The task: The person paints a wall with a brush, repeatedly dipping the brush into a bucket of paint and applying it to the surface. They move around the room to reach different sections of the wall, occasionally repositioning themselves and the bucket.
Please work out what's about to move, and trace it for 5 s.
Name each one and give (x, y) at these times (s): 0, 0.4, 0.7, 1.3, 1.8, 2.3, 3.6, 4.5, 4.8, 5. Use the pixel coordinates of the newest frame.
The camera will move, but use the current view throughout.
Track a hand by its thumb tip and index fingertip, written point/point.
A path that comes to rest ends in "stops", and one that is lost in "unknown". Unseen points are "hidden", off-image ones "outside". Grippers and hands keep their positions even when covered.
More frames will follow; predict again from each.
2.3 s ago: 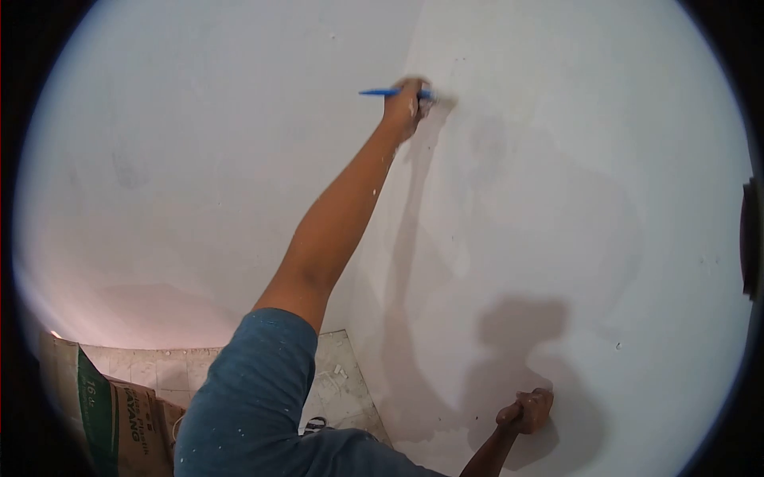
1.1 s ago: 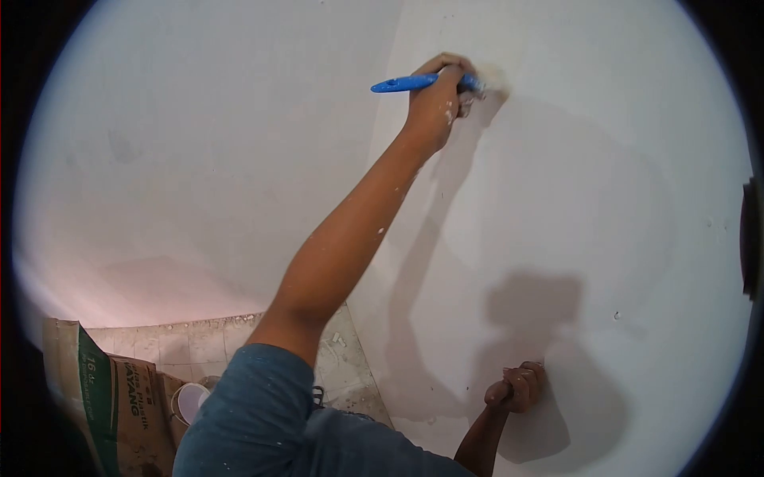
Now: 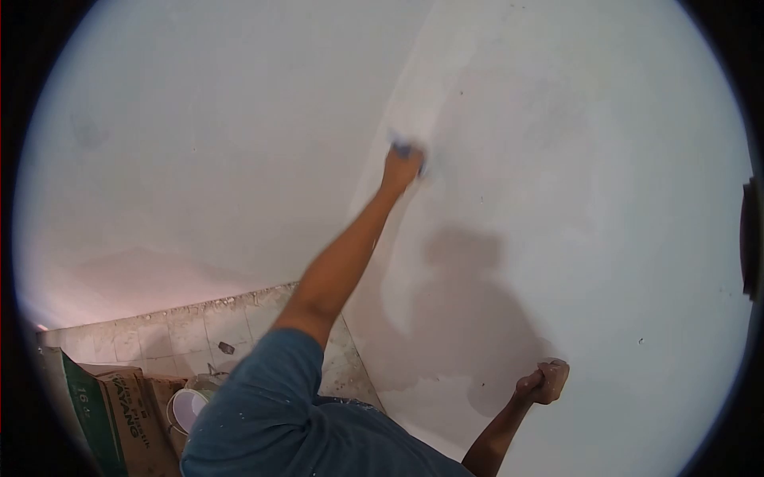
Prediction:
blue-handled paintbrush: (409, 155) (392, 202) (394, 203) (385, 229) (502, 78) (432, 165) (374, 233) (437, 135) (391, 260) (410, 246)
left hand: (417, 148)/(417, 155) (394, 190)/(402, 194) (403, 197)/(406, 204) (390, 218)/(393, 227) (509, 66)/(514, 77) (439, 164)/(436, 173) (379, 224)/(383, 232) (449, 119)/(456, 131) (399, 250)/(402, 258) (421, 235)/(423, 247)

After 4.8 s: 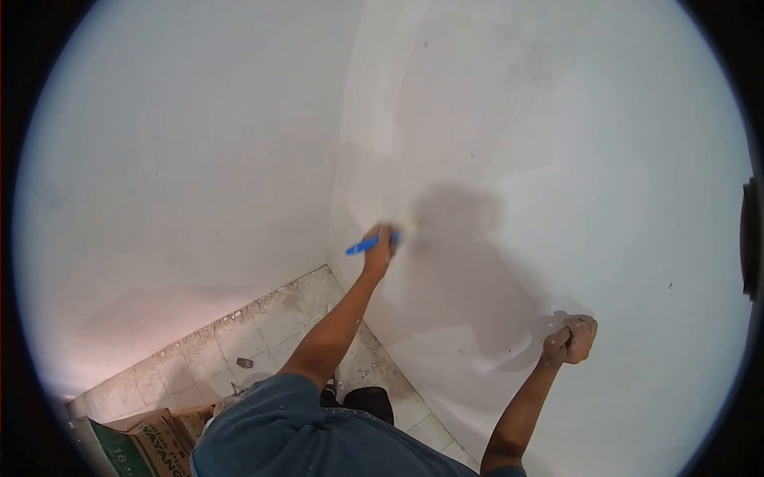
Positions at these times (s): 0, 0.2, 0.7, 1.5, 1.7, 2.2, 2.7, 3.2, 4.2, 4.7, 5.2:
blue-handled paintbrush: (383, 240) (400, 221) (426, 185) (379, 264) (396, 221) (372, 242) (363, 190) (360, 149) (357, 221) (374, 129) (401, 115)
left hand: (390, 227)/(395, 235) (410, 207)/(414, 218) (429, 166)/(438, 171) (389, 252)/(393, 258) (400, 207)/(404, 216) (374, 232)/(379, 238) (367, 177)/(375, 185) (364, 135)/(371, 140) (360, 214)/(365, 217) (376, 115)/(385, 121) (413, 104)/(411, 109)

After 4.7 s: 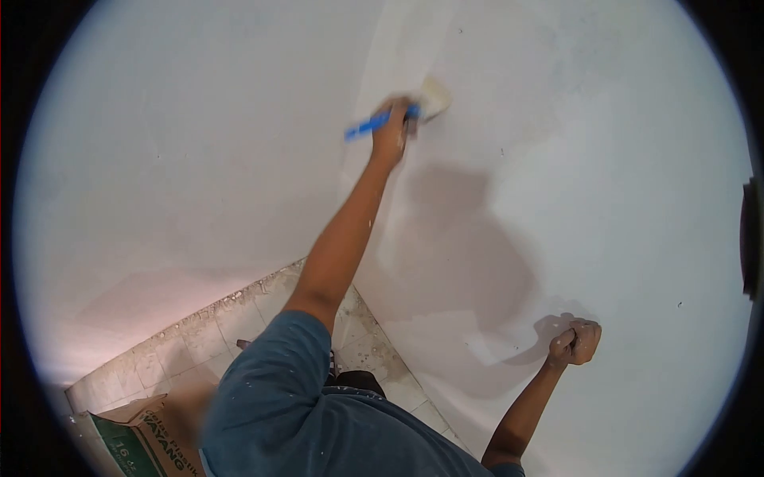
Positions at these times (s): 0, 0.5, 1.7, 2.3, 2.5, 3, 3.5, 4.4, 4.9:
blue-handled paintbrush: (400, 114) (431, 102) (517, 125) (274, 453) outside (211, 457) (216, 423) (205, 440) (193, 440)
left hand: (404, 100)/(412, 107) (444, 92)/(441, 97) (531, 104)/(530, 109) (272, 449)/(272, 448) outside (209, 456)/(210, 457) (215, 421)/(218, 424) (196, 443)/(203, 443) (183, 447)/(188, 442)
right hand: (572, 331)/(574, 325) (575, 332)/(576, 326) (572, 344)/(574, 348) (500, 355)/(496, 359) (412, 404)/(409, 403) (401, 470)/(399, 470) outside (379, 476)/(375, 474) (371, 462)/(367, 457)

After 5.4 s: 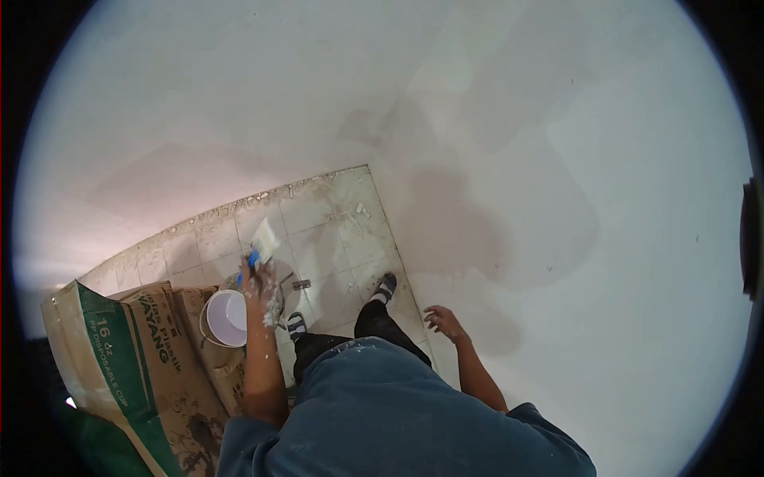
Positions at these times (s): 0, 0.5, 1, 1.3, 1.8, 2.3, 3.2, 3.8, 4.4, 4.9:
blue-handled paintbrush: (255, 255) (416, 146) (430, 173) (443, 175) (466, 161) (446, 140) (409, 158) (410, 160) (404, 171) (437, 162)
left hand: (244, 262)/(255, 256) (418, 138)/(417, 138) (440, 168)/(438, 166) (450, 170)/(447, 171) (471, 157)/(467, 157) (458, 136)/(456, 134) (415, 153)/(415, 154) (410, 160)/(411, 158) (408, 166)/(408, 167) (445, 158)/(444, 158)
right hand: (431, 319)/(426, 312) (539, 227)/(529, 211) (543, 215)/(532, 196) (538, 217)/(524, 201) (535, 220)/(519, 203) (535, 221)/(518, 202) (528, 203)/(516, 197) (529, 207)/(517, 197) (521, 202)/(514, 199) (520, 194)/(516, 198)

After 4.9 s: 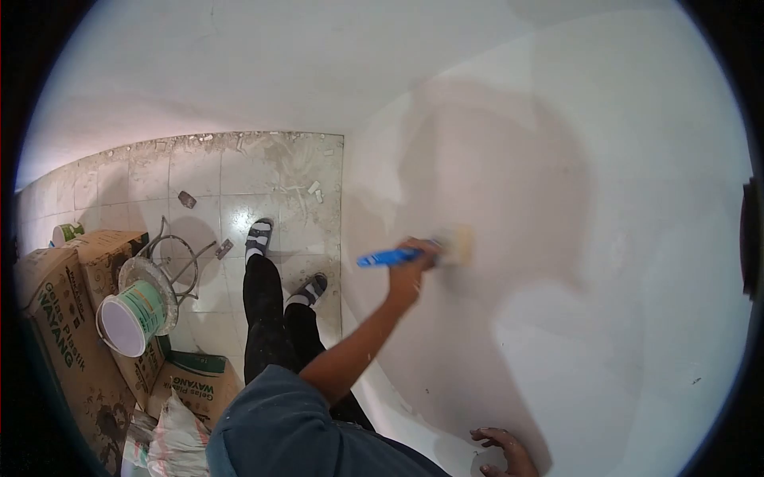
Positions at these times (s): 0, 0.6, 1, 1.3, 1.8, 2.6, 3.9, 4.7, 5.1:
blue-handled paintbrush: (417, 253) (412, 267) (436, 335) (367, 256) (371, 233) (401, 231) (438, 190) (464, 200) (381, 193)
left hand: (432, 251)/(430, 253) (427, 264)/(427, 265) (452, 333)/(449, 334) (379, 259)/(379, 258) (382, 227)/(378, 230) (410, 229)/(410, 226) (445, 189)/(443, 187) (486, 200)/(484, 203) (389, 189)/(387, 191)
right hand: (485, 469)/(486, 432) (485, 468)/(489, 430) (480, 470)/(485, 431) (479, 467)/(482, 432) (480, 462)/(481, 430) (493, 449)/(490, 421) (482, 460)/(488, 427) stops

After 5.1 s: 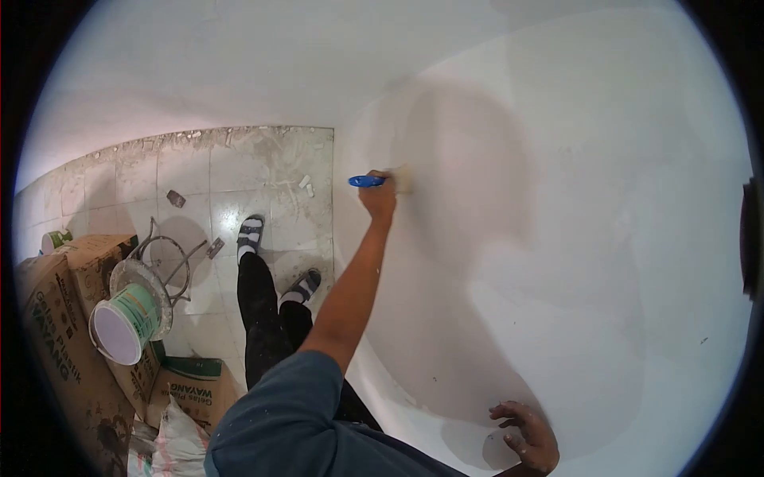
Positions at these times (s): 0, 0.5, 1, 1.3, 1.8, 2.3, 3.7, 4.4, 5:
blue-handled paintbrush: (381, 181) (387, 239) (455, 291) (442, 244) (383, 183) (446, 198) (106, 395) (111, 336) (107, 325)
left hand: (389, 176)/(387, 178) (401, 234)/(400, 236) (475, 291)/(468, 299) (462, 234)/(457, 242) (398, 180)/(397, 182) (464, 192)/(458, 192) (98, 388)/(101, 389) (109, 337)/(111, 333) (102, 325)/(106, 321)
right hand: (503, 441)/(502, 406) (507, 430)/(501, 402) (506, 436)/(504, 409) (510, 439)/(513, 413) (508, 439)/(508, 415) (492, 454)/(491, 436) (283, 418)/(282, 414) (269, 464)/(268, 461) (280, 470)/(277, 467)

